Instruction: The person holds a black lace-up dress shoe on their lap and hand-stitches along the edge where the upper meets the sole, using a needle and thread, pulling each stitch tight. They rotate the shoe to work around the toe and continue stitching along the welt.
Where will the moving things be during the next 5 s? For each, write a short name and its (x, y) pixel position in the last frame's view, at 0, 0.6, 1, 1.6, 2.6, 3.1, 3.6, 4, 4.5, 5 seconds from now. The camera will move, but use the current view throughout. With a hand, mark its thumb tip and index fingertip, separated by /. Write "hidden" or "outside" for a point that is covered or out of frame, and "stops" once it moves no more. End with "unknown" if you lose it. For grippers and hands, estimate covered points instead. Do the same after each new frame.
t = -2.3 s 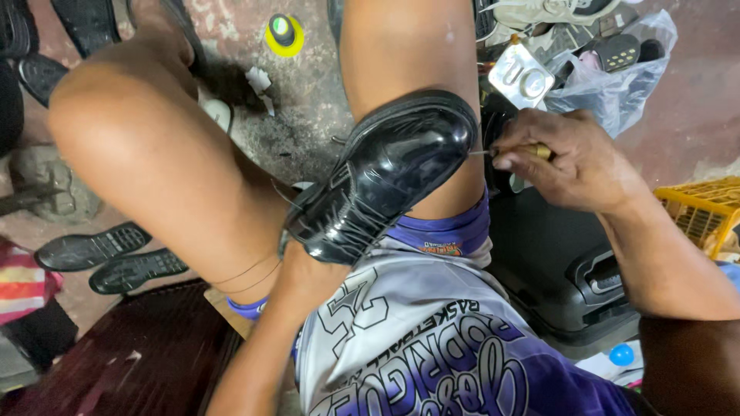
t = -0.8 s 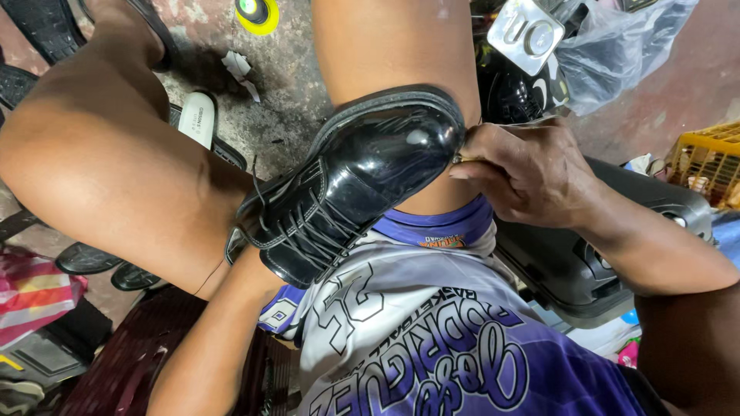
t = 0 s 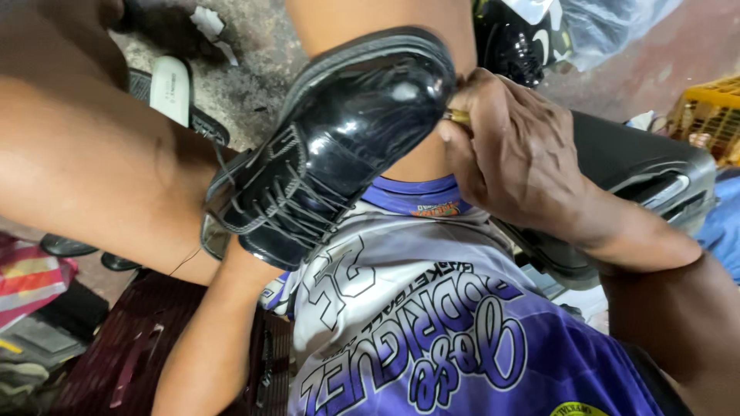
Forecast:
black lace-up dress shoe: (330, 150) (342, 136) (334, 133) (349, 141) (330, 145) (331, 134) (345, 124) (316, 151) (326, 152) (354, 112)
wooden-handled stitching awl: (458, 117) (476, 102) hidden hidden hidden hidden hidden hidden hidden (492, 103)
black stitching thread: (185, 261) (194, 251) (199, 252) (484, 90) (508, 133) (167, 254) (184, 243) (176, 258) (175, 273) (400, 173)
left hand: (335, 203)/(335, 164) (336, 202)/(329, 159) (333, 188)/(336, 154) (257, 247)/(245, 214) (480, 145)/(504, 129) (467, 174)/(481, 112) (450, 157)/(491, 126) (461, 173)/(496, 113) (434, 223)/(472, 197) (254, 231)/(232, 268)
right hand: (441, 124)/(463, 109) (440, 107)/(491, 89) (440, 121)/(480, 102) (506, 115)/(554, 113) (516, 141)/(501, 138) (467, 126)/(477, 78) (506, 101)/(515, 107) outside (543, 137)/(540, 100) (430, 126)/(484, 33)

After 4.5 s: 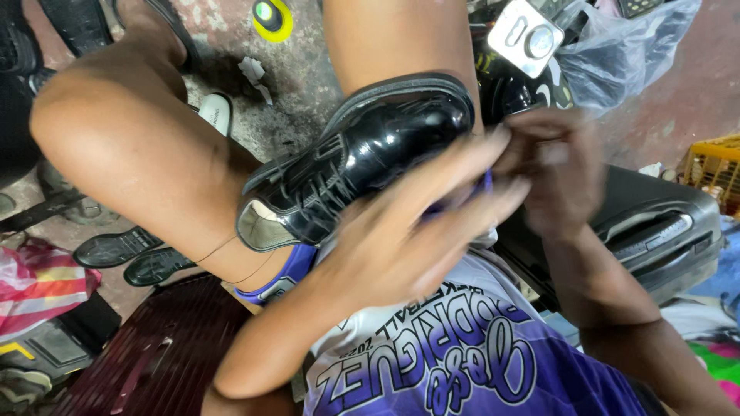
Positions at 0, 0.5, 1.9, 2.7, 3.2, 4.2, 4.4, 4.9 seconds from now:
black lace-up dress shoe: (353, 159) (376, 139) (367, 146) (381, 132) (371, 144) (364, 155) (366, 156) (354, 158)
wooden-handled stitching awl: hidden (495, 130) (492, 135) (492, 125) (520, 130) (605, 146) (512, 168) (498, 129)
black stitching thread: (217, 248) (408, 187) (197, 237) (406, 190) (417, 185) (491, 149) (438, 184) (428, 169)
left hand: (442, 219)/(471, 184) (283, 227)/(260, 260) (104, 256)/(130, 306) (302, 231)/(282, 235) (271, 233)/(264, 230) (272, 218)/(273, 227) (298, 221)/(275, 251) (260, 219)/(237, 253)
right hand: (541, 160)/(538, 129) (442, 148)/(488, 75) (440, 149)/(484, 79) (446, 137)/(494, 64) (442, 151)/(489, 64) (574, 148)/(551, 163) (482, 151)/(483, 164) (463, 105)/(475, 132)

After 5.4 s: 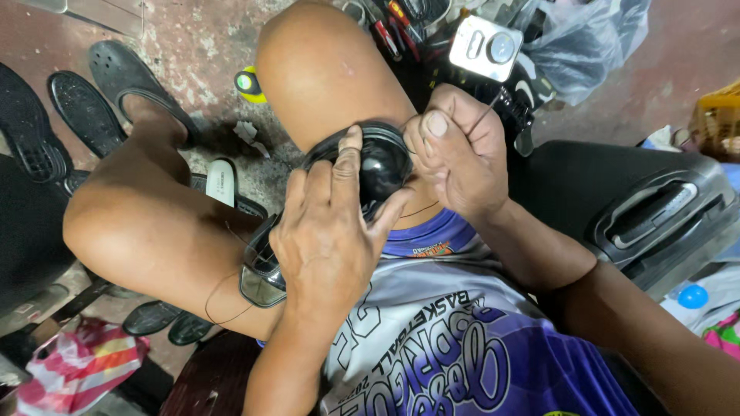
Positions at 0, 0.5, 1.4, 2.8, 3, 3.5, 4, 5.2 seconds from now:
black lace-up dress shoe: (335, 202) (341, 200) (330, 211) (316, 198) (318, 200) (320, 199) (323, 194) (307, 176)
wooden-handled stitching awl: (474, 127) (455, 139) (544, 110) (464, 176) (476, 185) (466, 184) (429, 157) (412, 146)
left hand: (412, 188)/(353, 123) (287, 262)/(274, 226) (400, 208)/(356, 117) (384, 202)/(329, 105) (383, 200)/(330, 105) (389, 194)/(337, 105) (397, 188)/(344, 100) (384, 175)/(331, 78)
right hand: (435, 116)/(440, 141) (413, 127)/(427, 146) (561, 53)/(544, 66) (440, 190)/(430, 169) (451, 171)/(431, 159) (448, 173)/(418, 157) (446, 153)/(414, 146) (409, 147)/(419, 136)

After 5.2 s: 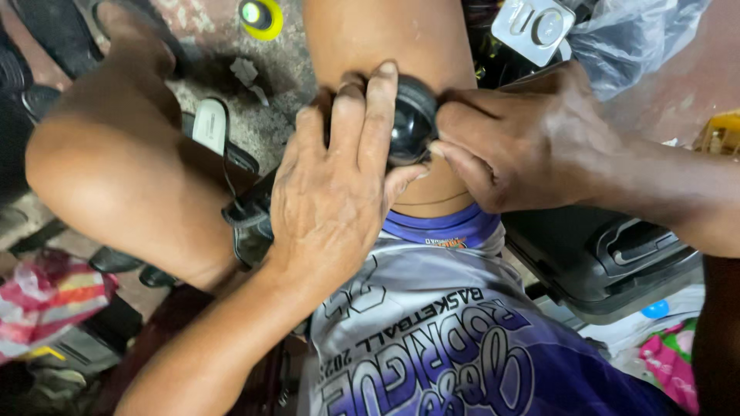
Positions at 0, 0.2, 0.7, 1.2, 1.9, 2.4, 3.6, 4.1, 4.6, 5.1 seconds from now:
black lace-up dress shoe: (335, 168) (337, 179) (316, 206) (286, 223) (329, 186) (357, 170) (337, 164) (340, 165) (346, 165) (349, 175)
wooden-handled stitching awl: (456, 147) (454, 144) (520, 137) (520, 137) (520, 137) (503, 138) (466, 134) (469, 142) (534, 122) (592, 104)
black stitching thread: (437, 201) (437, 201) (290, 243) (252, 262) (263, 269) (455, 189) (448, 198) (450, 198) (446, 199) (491, 140)
left hand: (419, 176)/(388, 57) (390, 206)/(321, 98) (248, 280)/(241, 280) (279, 280)/(247, 269) (297, 256)/(299, 242) (332, 238)/(335, 201) (333, 211)/(337, 170) (318, 200)/(321, 161) (329, 222)/(327, 180) (270, 264)/(279, 219)
right hand: (450, 146)/(465, 135) (460, 151)/(473, 138) (355, 267)/(337, 234) (293, 258)/(255, 263) (295, 270)/(262, 270) (515, 139)/(512, 112) (475, 136)/(485, 121) (468, 138)/(484, 132) (460, 142)/(505, 125) (558, 127)/(612, 108)

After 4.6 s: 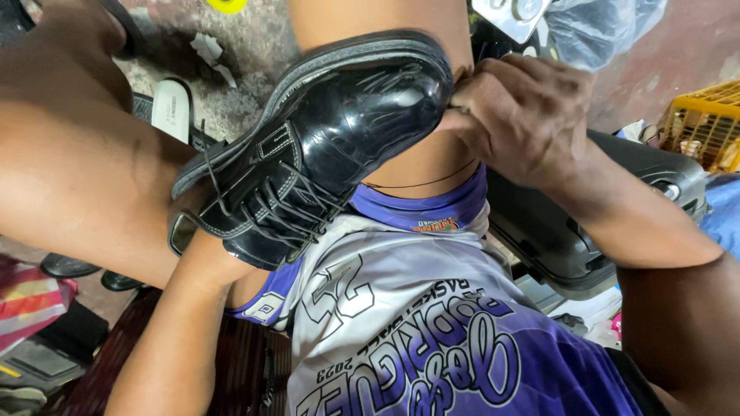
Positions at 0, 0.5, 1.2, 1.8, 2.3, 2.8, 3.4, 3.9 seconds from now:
black lace-up dress shoe: (314, 148) (317, 157) (340, 149) (347, 142) (356, 141) (327, 140) (325, 146) (315, 155)
wooden-handled stitching awl: (510, 94) (567, 77) hidden hidden hidden (596, 132) hidden hidden
black stitching thread: (422, 183) (478, 113) (497, 158) (516, 138) (477, 175) hidden hidden hidden
left hand: (299, 209)/(295, 165) (232, 256)/(240, 206) (480, 178)/(487, 160) (504, 169)/(514, 141) (476, 176)/(496, 119) (450, 165)/(532, 118) (443, 167)/(523, 121) (463, 179)/(510, 125)
right hand: (435, 117)/(481, 98) (534, 100)/(587, 81) (489, 194)/(518, 145) (515, 164)/(506, 151) (496, 123)/(488, 103) (554, 151)/(553, 118) (624, 215)/(568, 168) (511, 173)/(531, 104)

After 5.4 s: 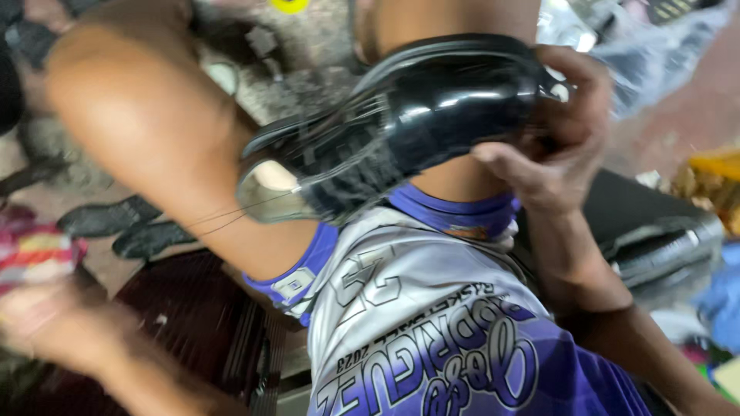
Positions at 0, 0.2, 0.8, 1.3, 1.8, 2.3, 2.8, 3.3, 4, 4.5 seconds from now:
black lace-up dress shoe: (391, 129) (398, 125) (396, 128) (386, 138) (394, 141) (378, 133) (452, 135) (458, 142) (429, 160) (434, 137)
wooden-handled stitching awl: hidden hidden hidden (580, 160) (634, 149) (603, 89) (703, 67) (643, 100) (617, 101) (622, 179)
black stitching thread: (214, 217) (224, 226) (340, 211) (455, 197) (549, 83) (571, 89) (604, 97) (595, 119) (586, 145) (309, 264)
left hand: (51, 261)/(49, 274) (115, 261)/(96, 259) (304, 206)/(292, 205) (319, 185)/(311, 200) (348, 202)/(358, 184) (309, 223)/(308, 217) (549, 146)/(529, 52) (372, 212)/(363, 206) (508, 185)/(547, 68) (501, 170)/(566, 42)
right hand: (488, 146)/(556, 57) (488, 142)/(556, 54) (480, 154)/(554, 56) (513, 181)/(568, 102) (586, 150)/(576, 152) (563, 61)/(559, 97) (678, 54)/(638, 93) (688, 30)/(652, 66) (622, 137)/(612, 114) (579, 156)/(573, 129)

